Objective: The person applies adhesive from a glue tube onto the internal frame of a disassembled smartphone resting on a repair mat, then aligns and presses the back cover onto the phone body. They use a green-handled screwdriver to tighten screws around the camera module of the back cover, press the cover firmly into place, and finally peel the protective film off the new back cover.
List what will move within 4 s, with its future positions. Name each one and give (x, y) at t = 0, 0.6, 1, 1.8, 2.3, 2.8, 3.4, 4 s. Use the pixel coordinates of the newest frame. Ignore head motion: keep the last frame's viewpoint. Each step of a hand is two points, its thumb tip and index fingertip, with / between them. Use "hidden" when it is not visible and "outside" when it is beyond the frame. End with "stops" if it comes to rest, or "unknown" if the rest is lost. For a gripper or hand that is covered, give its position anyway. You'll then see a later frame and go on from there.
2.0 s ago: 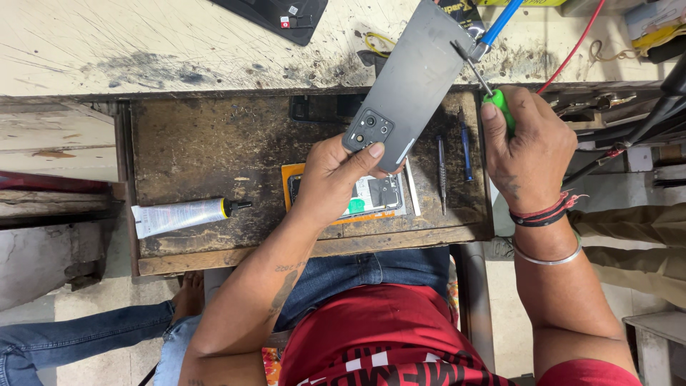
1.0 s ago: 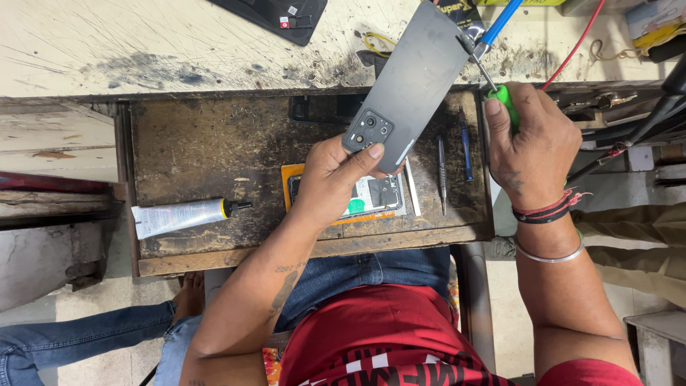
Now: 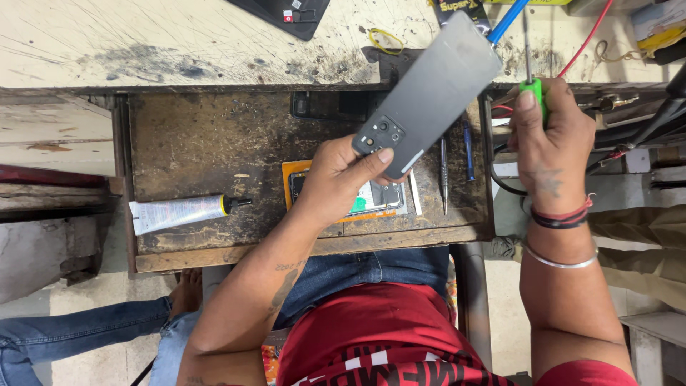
phone back cover, dark inside and light blue outside: (428, 96) (419, 148) (385, 168) (328, 162) (326, 156) (324, 152) (325, 148) (325, 144)
green-handled screwdriver tool: (533, 101) (511, 147) (487, 164) (451, 209) (449, 213) (444, 211) (442, 208) (442, 206)
left hand: (388, 154)/(399, 160) (392, 229)/(409, 130) (461, 206)/(440, 119) (402, 207)/(388, 112) (394, 205)/(388, 115) (389, 205)/(388, 117) (386, 204)/(390, 112) (380, 202)/(392, 120)
right hand: (518, 92)/(521, 98) (476, 147)/(494, 124) (455, 166)/(467, 144) (439, 209)/(443, 191) (435, 213)/(439, 196) (432, 213)/(436, 195) (431, 208)/(434, 192) (429, 206)/(432, 190)

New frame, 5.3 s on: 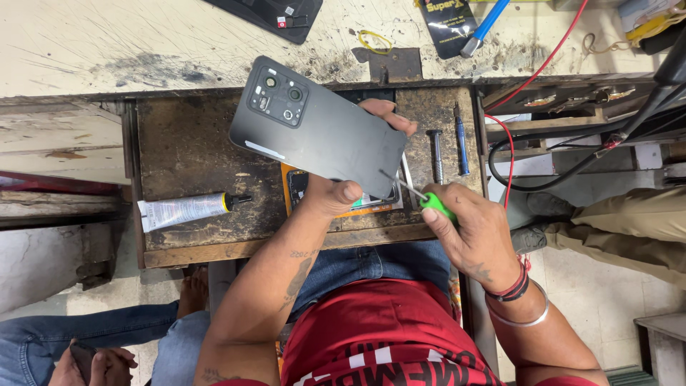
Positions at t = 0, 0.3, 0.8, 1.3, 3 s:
phone back cover, dark inside and light blue outside: (318, 129) (321, 127) (329, 125) (370, 127) (336, 127)
green-handled screwdriver tool: (437, 206) (448, 190) (447, 194) (449, 168) outside
left hand: (356, 194)/(385, 104) (354, 192)/(392, 110) (361, 190)/(399, 109) (351, 189)/(414, 143) (348, 179)/(347, 117)
right hand: (424, 209)/(427, 192) (436, 190)/(440, 174) (434, 195)/(438, 180) (434, 169)/(441, 150) outside

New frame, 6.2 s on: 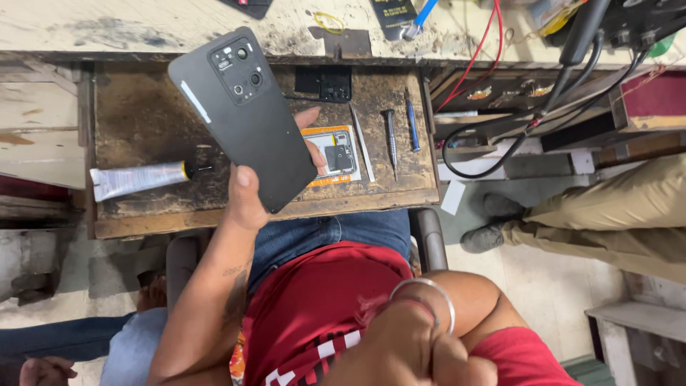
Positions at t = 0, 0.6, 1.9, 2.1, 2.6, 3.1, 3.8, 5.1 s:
phone back cover, dark inside and light blue outside: (244, 118) (379, 218) (300, 155) (299, 156) (298, 156) (298, 156) (299, 155) (292, 154)
smartphone with printed screen film: (329, 153) (329, 153) (310, 162) (309, 163) (308, 163) (308, 163) (308, 162) (303, 160)
left hand: (240, 174)/(302, 113) (319, 212)/(377, 263) (275, 200)/(244, 126) (277, 199)/(246, 127) (277, 198)/(250, 130) (274, 194)/(253, 128) (271, 188)/(256, 125) (273, 184)/(248, 120)
right hand: outside (401, 224)/(361, 184) (322, 193)/(297, 165) (320, 195)/(295, 166) (319, 196)/(293, 167) (317, 195)/(290, 169) (313, 195)/(279, 171) (307, 189)/(268, 165)

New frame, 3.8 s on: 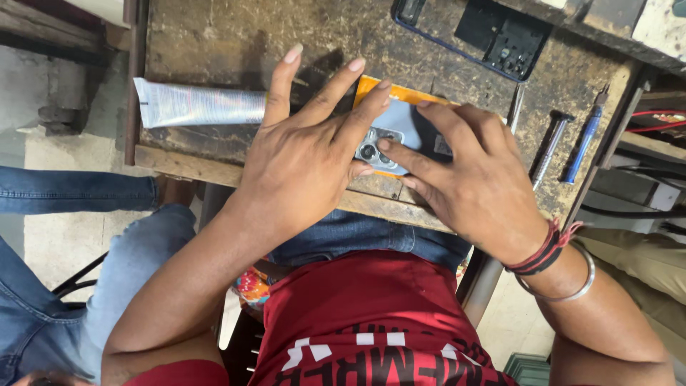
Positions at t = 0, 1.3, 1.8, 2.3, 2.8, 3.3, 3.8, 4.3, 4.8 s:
phone back cover, dark inside and light blue outside: (418, 139) (411, 137) (411, 132) (420, 139) (425, 138) (445, 134) hidden hidden hidden
smartphone with printed screen film: (418, 142) (414, 137) (412, 132) (422, 138) (422, 134) (438, 121) (424, 92) (437, 87) (427, 85)
left hand: (363, 166)/(384, 81) (366, 160)/(374, 66) (367, 153)/(375, 67) (367, 164)/(384, 84) (375, 169)/(399, 113) (398, 125)/(426, 74) (376, 34)/(505, 38) (409, 5)/(520, 41) (388, 5)/(505, 44)
right hand: (408, 190)/(382, 149) (407, 184)/(373, 139) (398, 180)/(360, 155) (434, 187)/(436, 131) (444, 187)/(452, 132) (490, 151)/(492, 121) (447, 146)/(428, 132) (446, 140)/(440, 105) (423, 190)/(423, 167)

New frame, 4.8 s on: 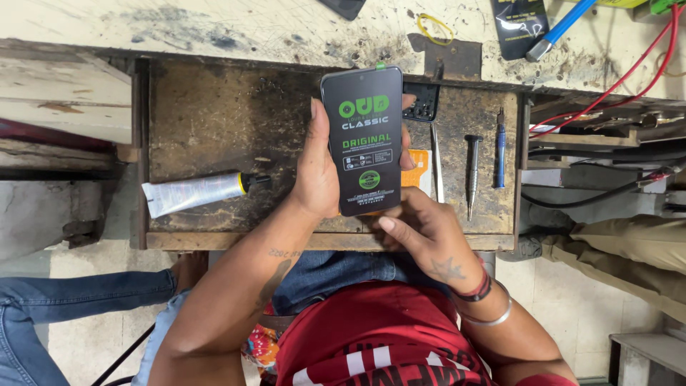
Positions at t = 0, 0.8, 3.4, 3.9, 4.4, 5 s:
left hand: (308, 100)/(403, 103) (301, 99)/(401, 98) (296, 113)/(395, 102) (291, 114)/(393, 104) (321, 116)/(395, 104) (374, 146)/(401, 117)
right hand: (385, 221)/(382, 203) (417, 202)/(413, 198) unknown

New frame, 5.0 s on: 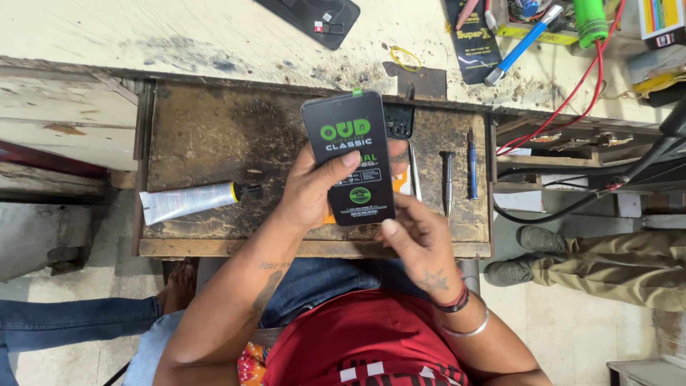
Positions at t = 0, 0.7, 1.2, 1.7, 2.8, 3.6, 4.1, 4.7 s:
smartphone with printed screen film: (350, 159) (355, 212) (371, 215) (366, 223) (314, 221) (343, 207) (385, 285) (391, 246)
yellow rubber band: (404, 58) (404, 58) (404, 58) (404, 58) (404, 58) (383, 186) (433, 234) (417, 231)
left hand: (354, 155)/(378, 131) (323, 193)/(331, 157) (343, 200)/(333, 165) (330, 225)/(314, 204) (335, 222)/(329, 191) (355, 200)/(350, 172) (401, 290)/(415, 257) (403, 266)/(393, 243)
right hand: (387, 222)/(385, 203) (386, 249)/(394, 229) (401, 243)/(413, 231) (414, 239)/(423, 222) (384, 214)/(381, 196) (389, 182)/(400, 174) (462, 198)/(433, 216) (412, 250)/(403, 257)

